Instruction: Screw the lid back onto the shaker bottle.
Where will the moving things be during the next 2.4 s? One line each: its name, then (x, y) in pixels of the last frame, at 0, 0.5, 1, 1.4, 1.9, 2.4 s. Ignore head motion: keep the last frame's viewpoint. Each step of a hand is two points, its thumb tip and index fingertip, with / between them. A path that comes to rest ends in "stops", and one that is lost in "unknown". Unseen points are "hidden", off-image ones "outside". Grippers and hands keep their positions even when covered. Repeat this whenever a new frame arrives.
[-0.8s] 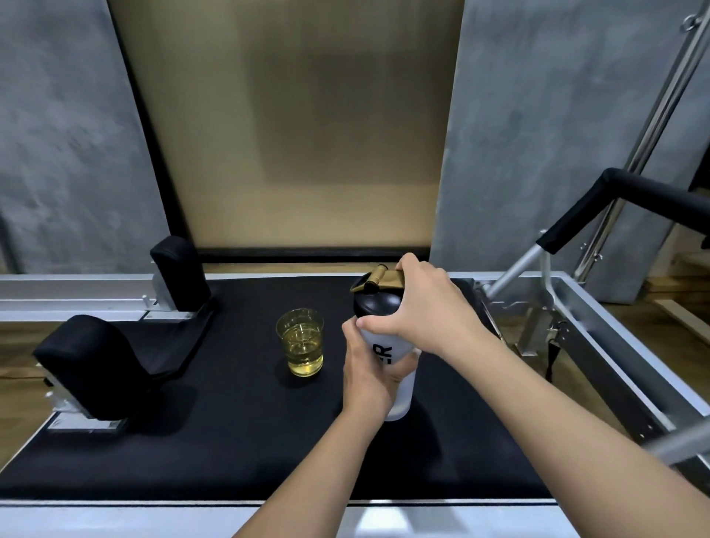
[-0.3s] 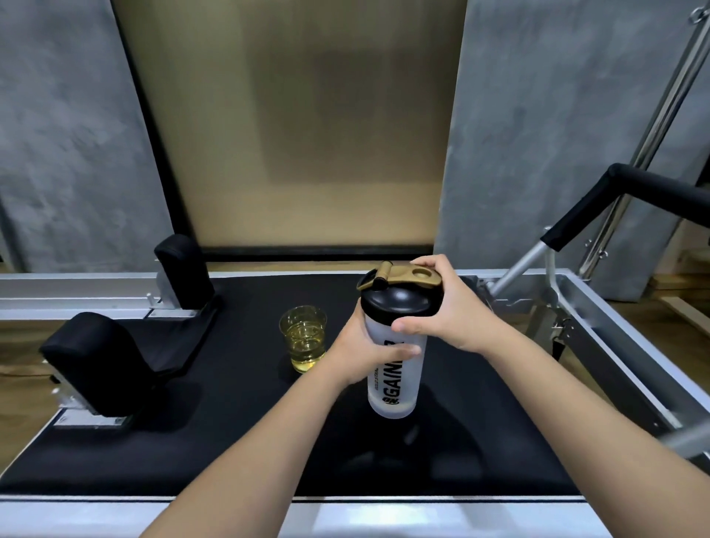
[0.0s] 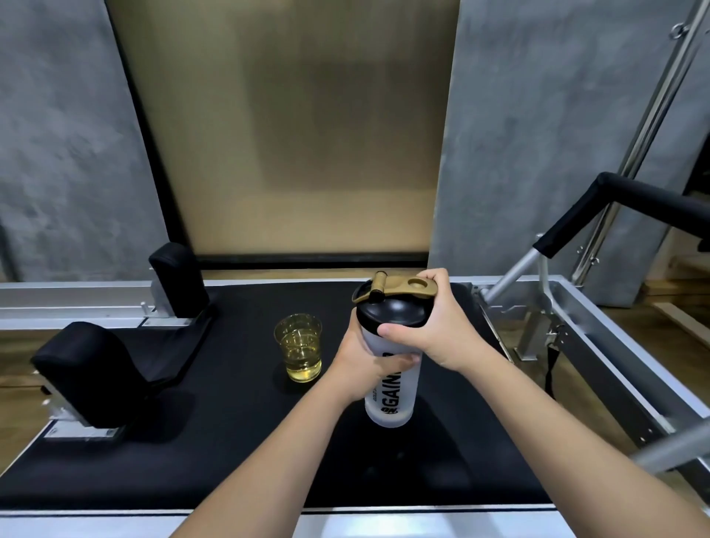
translucent shaker bottle: (392, 379) (400, 383) (402, 358) (420, 356) (440, 340) (418, 345)
black shaker lid with gold flip cap: (395, 302) (401, 301) (403, 279) (423, 279) (450, 271) (422, 277)
left hand: (410, 362)/(384, 310) (421, 358)/(392, 316) (422, 351)/(388, 294) (446, 342)/(409, 290) (466, 325)/(430, 279) (440, 327)/(399, 285)
right hand: (381, 333)/(412, 286) (383, 331)/(418, 278) (382, 316)/(421, 256) (401, 309)/(443, 257) (427, 294)/(469, 252) (405, 303)/(448, 252)

